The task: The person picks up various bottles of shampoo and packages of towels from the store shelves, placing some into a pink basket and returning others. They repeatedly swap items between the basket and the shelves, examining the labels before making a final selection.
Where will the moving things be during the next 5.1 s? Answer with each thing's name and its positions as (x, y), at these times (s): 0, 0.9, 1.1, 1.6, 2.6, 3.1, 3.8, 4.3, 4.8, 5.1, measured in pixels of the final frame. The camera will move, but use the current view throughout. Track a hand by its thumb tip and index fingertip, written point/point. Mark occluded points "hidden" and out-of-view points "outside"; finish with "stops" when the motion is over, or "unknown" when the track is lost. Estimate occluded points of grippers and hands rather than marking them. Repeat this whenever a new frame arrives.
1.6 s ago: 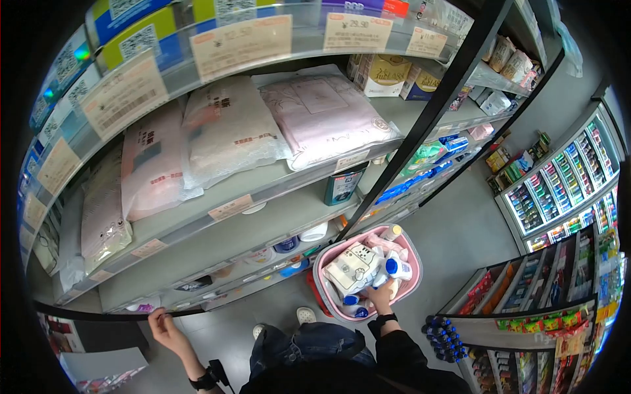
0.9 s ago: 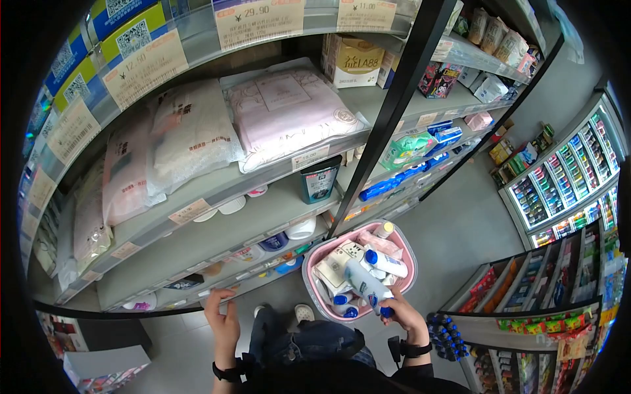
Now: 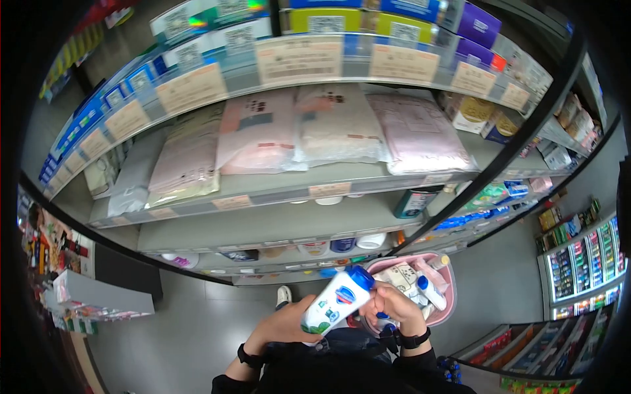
white and green body wash bottle: (336, 301) (206, 246) (194, 230) (199, 222) (201, 211) stops
white shampoo bottle with blue pump: hidden hidden hidden hidden (386, 320) (394, 320) (364, 313) (321, 291) (321, 300) (318, 309)
left hand: (320, 339)/(324, 307) (210, 249)/(201, 233) (197, 230)/(183, 215) (197, 214)/(180, 202) (217, 248)/(217, 246) (248, 273)/(248, 271) (353, 333)/(354, 303) (316, 290)/(319, 277) (310, 300)/(314, 286) (307, 309)/(309, 294)
right hand: (379, 287)/(362, 293) (378, 299)/(372, 285) (386, 299)/(379, 286) (378, 296)/(372, 285) (380, 325)/(389, 319) (404, 324)/(409, 323) (371, 297)/(381, 292) (329, 320)/(336, 290) (328, 325)/(331, 297) (326, 330)/(327, 303)

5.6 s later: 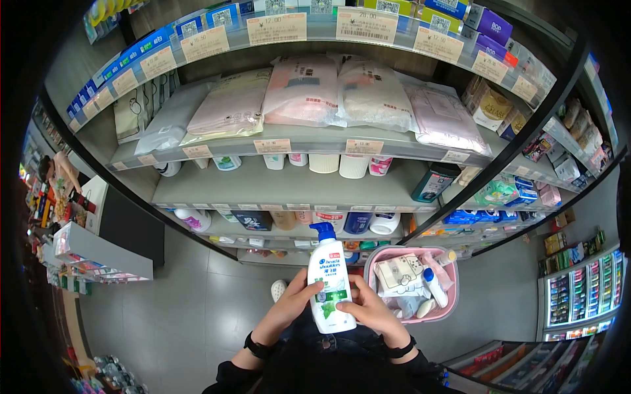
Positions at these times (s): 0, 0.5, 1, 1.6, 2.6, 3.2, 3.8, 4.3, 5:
white shampoo bottle with blue pump: (330, 282) (286, 274) (219, 270) (212, 228) (221, 218) (226, 221) stops
white cat-print towel packs: (399, 275) (399, 275) (399, 275) (399, 275) (399, 275) (398, 271) (396, 277) (369, 271) (310, 251)
left hand: (321, 282)/(324, 274) (271, 273)/(279, 267) (225, 270)/(225, 261) (223, 229)/(209, 221) (235, 217)/(214, 208) (241, 266)/(241, 262) (279, 261)/(281, 253) (334, 274)/(341, 255) (290, 281)/(289, 258)
right hand: (337, 306)/(339, 282) (292, 296)/(296, 272) (226, 299)/(225, 263) (271, 286)/(279, 267) (367, 309)/(376, 299) (397, 276)/(402, 282) (403, 287)/(403, 287) (386, 301)/(383, 274) (333, 274)/(334, 254)

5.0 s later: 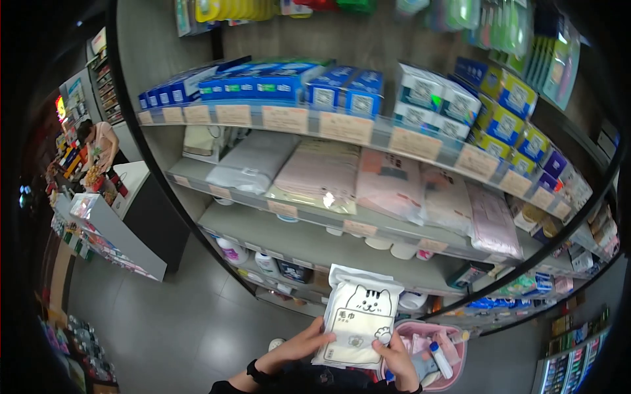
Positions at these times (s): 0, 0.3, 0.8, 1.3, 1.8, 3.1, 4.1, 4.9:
white cat-print towel packs: (359, 318) (301, 297) (177, 174) (185, 159) (178, 161) (180, 155) (196, 152) (191, 149)
left hand: (335, 340)/(335, 319) (281, 327)/(283, 291) (160, 186)/(169, 174) (172, 148)/(175, 136) (171, 175)/(167, 157) (168, 180)/(168, 160) (188, 161)/(186, 123) (253, 223)/(252, 207)
right hand: (374, 341)/(375, 324) (317, 345)/(326, 320) (264, 331)/(271, 312) (254, 331)/(260, 320) (238, 318)/(248, 300) (181, 146)/(200, 124) (169, 234)/(167, 221) (365, 358)/(370, 351)

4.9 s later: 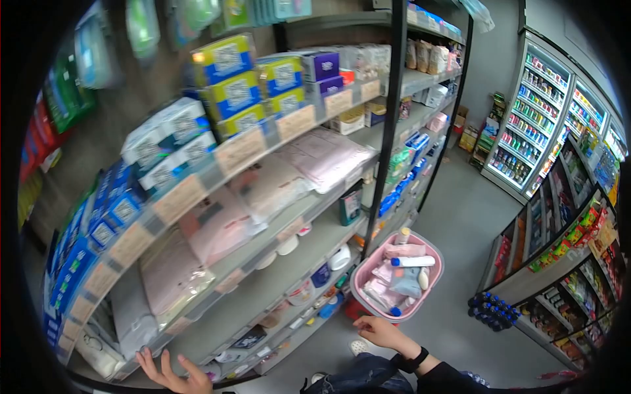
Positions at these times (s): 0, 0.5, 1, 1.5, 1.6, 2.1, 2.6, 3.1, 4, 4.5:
white and blue body wash bottle: (413, 261) (413, 261) (415, 260) (402, 257) (403, 249) (376, 275) (331, 322) (248, 328) (214, 316) (216, 312)
left hand: (176, 359)/(161, 351) (208, 309)/(186, 287) (210, 309)/(188, 290) (212, 305)/(188, 285) (213, 305)/(189, 285) (353, 309)/(343, 297) (351, 339)/(334, 328) (269, 339)/(249, 329) (222, 322)/(206, 314) (221, 309)/(198, 314)
right hand: (360, 333)/(356, 325) (396, 289)/(398, 276) (400, 268)/(402, 254) (399, 264)/(397, 250) (398, 259)/(397, 246) (370, 259)/(361, 254) (344, 325)/(330, 312) (345, 331)/(331, 322) (353, 306)/(343, 301) (358, 302)/(351, 297)

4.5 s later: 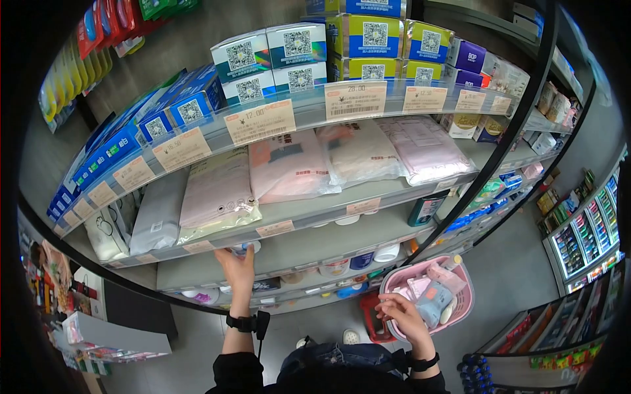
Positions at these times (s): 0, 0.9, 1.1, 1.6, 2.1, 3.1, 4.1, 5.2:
light blue towel pack: (434, 302) (436, 298) (436, 299) (441, 293) (403, 290) (286, 314) (222, 329) (247, 274)
left hand: (251, 247)/(225, 242) (256, 248)/(241, 237) (260, 252)/(249, 240) (256, 253)/(243, 241) (352, 289)/(347, 273) (279, 327)/(272, 305) (210, 371)/(216, 347) (200, 367)/(205, 345)
right hand: (384, 308)/(380, 299) (420, 313)/(429, 305) (422, 316)/(435, 304) (429, 300)/(433, 289) (429, 289)/(426, 279) (331, 333)/(329, 299) (221, 376)/(242, 340) (249, 341)/(280, 294)

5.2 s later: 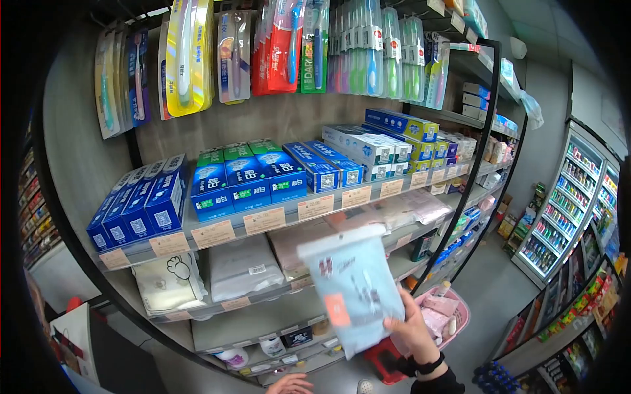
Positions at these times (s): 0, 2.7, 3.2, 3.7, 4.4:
light blue towel pack: (353, 291) (365, 217) stops

